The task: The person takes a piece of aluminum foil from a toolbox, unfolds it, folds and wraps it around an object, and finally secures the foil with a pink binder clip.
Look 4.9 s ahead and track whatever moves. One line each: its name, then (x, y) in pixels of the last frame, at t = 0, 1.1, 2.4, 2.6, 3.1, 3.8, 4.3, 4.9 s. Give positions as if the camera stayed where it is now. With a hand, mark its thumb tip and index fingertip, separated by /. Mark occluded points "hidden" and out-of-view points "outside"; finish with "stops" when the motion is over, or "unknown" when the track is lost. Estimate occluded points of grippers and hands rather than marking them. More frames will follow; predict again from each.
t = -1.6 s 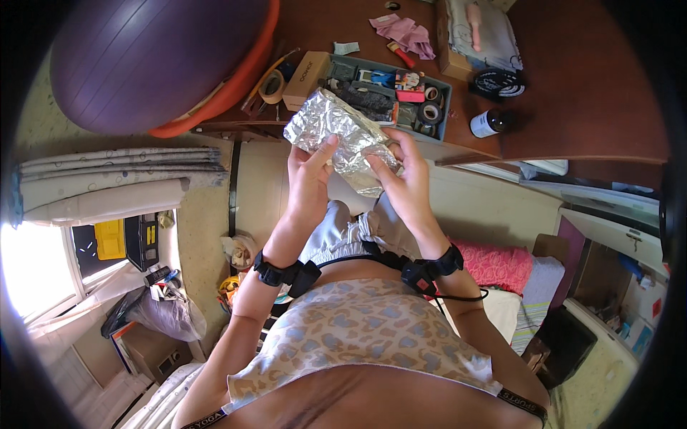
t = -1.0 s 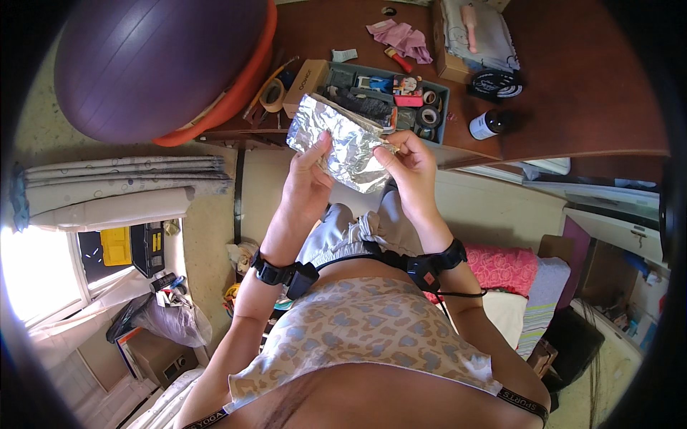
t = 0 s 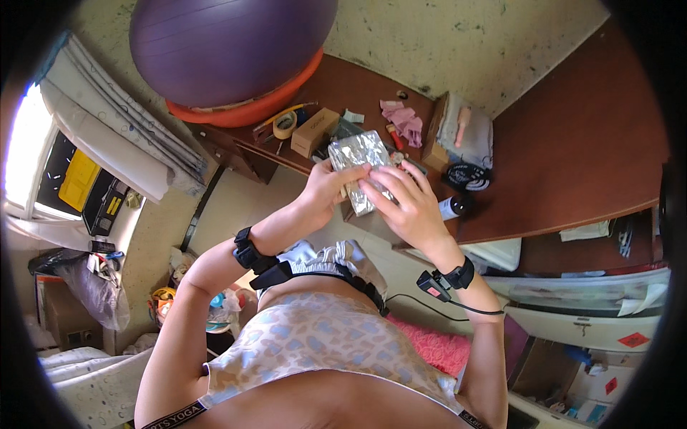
folded aluminum foil: (362, 163) (315, 183) (346, 188) (363, 199) (381, 203) (378, 190) (345, 171) (292, 192)
pink binder clip: (423, 193) (423, 193) (423, 193) (423, 193) (423, 193) (415, 215) (374, 167) (311, 185)
left hand: (368, 168)/(367, 166) (320, 175)/(311, 174) (342, 172)/(342, 173) (362, 183)/(359, 179) (366, 209)/(363, 203) (357, 203)/(358, 188) (334, 182)/(328, 173) (287, 199)/(279, 187)
right hand: (378, 205)/(369, 187) (326, 187)/(327, 157) (353, 193)/(358, 190) (368, 203)/(371, 200) (394, 196)/(394, 188) (418, 202)/(415, 207) (385, 172)/(380, 178) (318, 184)/(322, 184)

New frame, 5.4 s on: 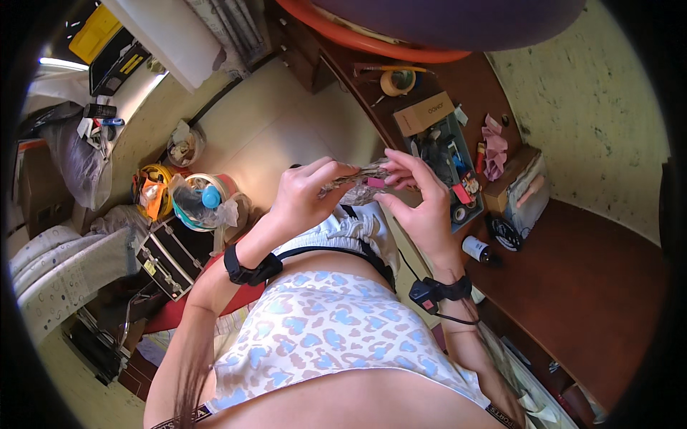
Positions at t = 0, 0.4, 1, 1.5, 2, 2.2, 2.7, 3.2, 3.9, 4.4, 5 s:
folded aluminum foil: (357, 182) (342, 170) (312, 179) (286, 158) (287, 157) (294, 156) (288, 162) (322, 210) (317, 224) (303, 227) (304, 222)
pink binder clip: (376, 183) (362, 183) (342, 225) (353, 174) hidden hidden hidden (337, 196) (307, 192) (285, 224) (291, 224)
left hand: (348, 185)/(351, 171) (319, 184)/(335, 161) (298, 182)/(293, 171) (268, 160)/(262, 149) (273, 162)/(263, 155) (279, 160)/(270, 142) (264, 173)/(259, 165) (307, 212)/(303, 211) (309, 218)/(307, 211) (298, 217)/(296, 207) (298, 212)/(299, 202)
right hand: (381, 195)/(388, 158) (374, 193)/(370, 162) (358, 233)/(345, 203) (369, 170)/(360, 154) (300, 160)/(302, 146) (306, 160)/(312, 147) (308, 175)/(305, 164) (350, 186)/(348, 146) (319, 188)/(324, 161) (301, 222)/(295, 196) (316, 222)/(309, 199)

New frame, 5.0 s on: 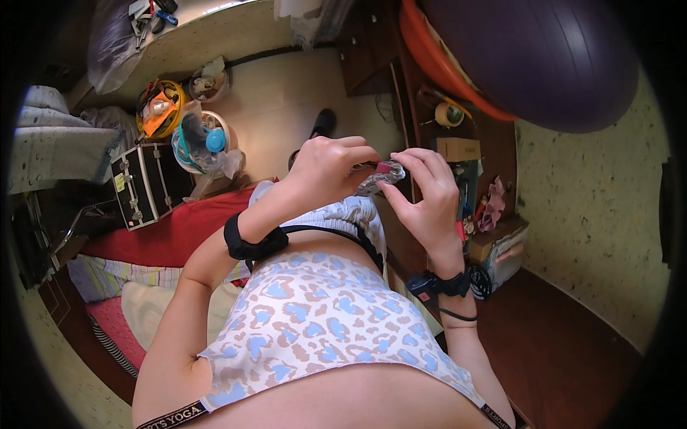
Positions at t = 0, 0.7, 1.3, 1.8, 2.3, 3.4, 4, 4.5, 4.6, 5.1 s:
folded aluminum foil: (374, 179) (371, 189) (376, 181) (398, 173) (400, 171) (388, 185) (378, 186) (368, 182) (369, 181) (369, 175)
pink binder clip: (383, 168) (397, 179) (427, 155) (455, 145) (456, 160) (418, 177) (402, 181) (388, 185) (387, 183) (384, 178)
left hand: (365, 170)/(374, 159) (373, 180)/(373, 165) (369, 176)/(369, 161) (400, 173)/(401, 153) (392, 171)/(393, 160) (383, 184)/(387, 173) (361, 188)/(370, 169) (360, 189)/(357, 163) (361, 185)/(358, 154) (348, 184)/(376, 148)
right hand: (388, 183)/(398, 157) (402, 192)/(407, 178) (438, 168)/(422, 162) (450, 156)/(457, 152) (447, 176)/(458, 157) (414, 191)/(420, 176) (401, 194)/(404, 179) (393, 192)/(400, 175) (393, 190)/(400, 173) (390, 183)/(396, 168)

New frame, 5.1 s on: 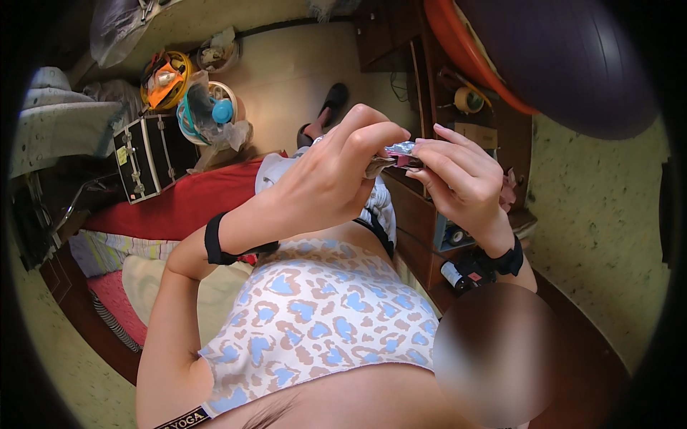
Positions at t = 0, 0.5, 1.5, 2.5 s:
folded aluminum foil: (391, 158) (388, 158) (372, 141) outside
pink binder clip: (406, 162) (400, 161) (402, 138) outside
left hand: (366, 165)/(404, 129) (378, 161)/(400, 129) (378, 139)/(367, 70) outside
right hand: (412, 168)/(421, 153) (411, 173)/(418, 149) (399, 151)/(386, 127) outside

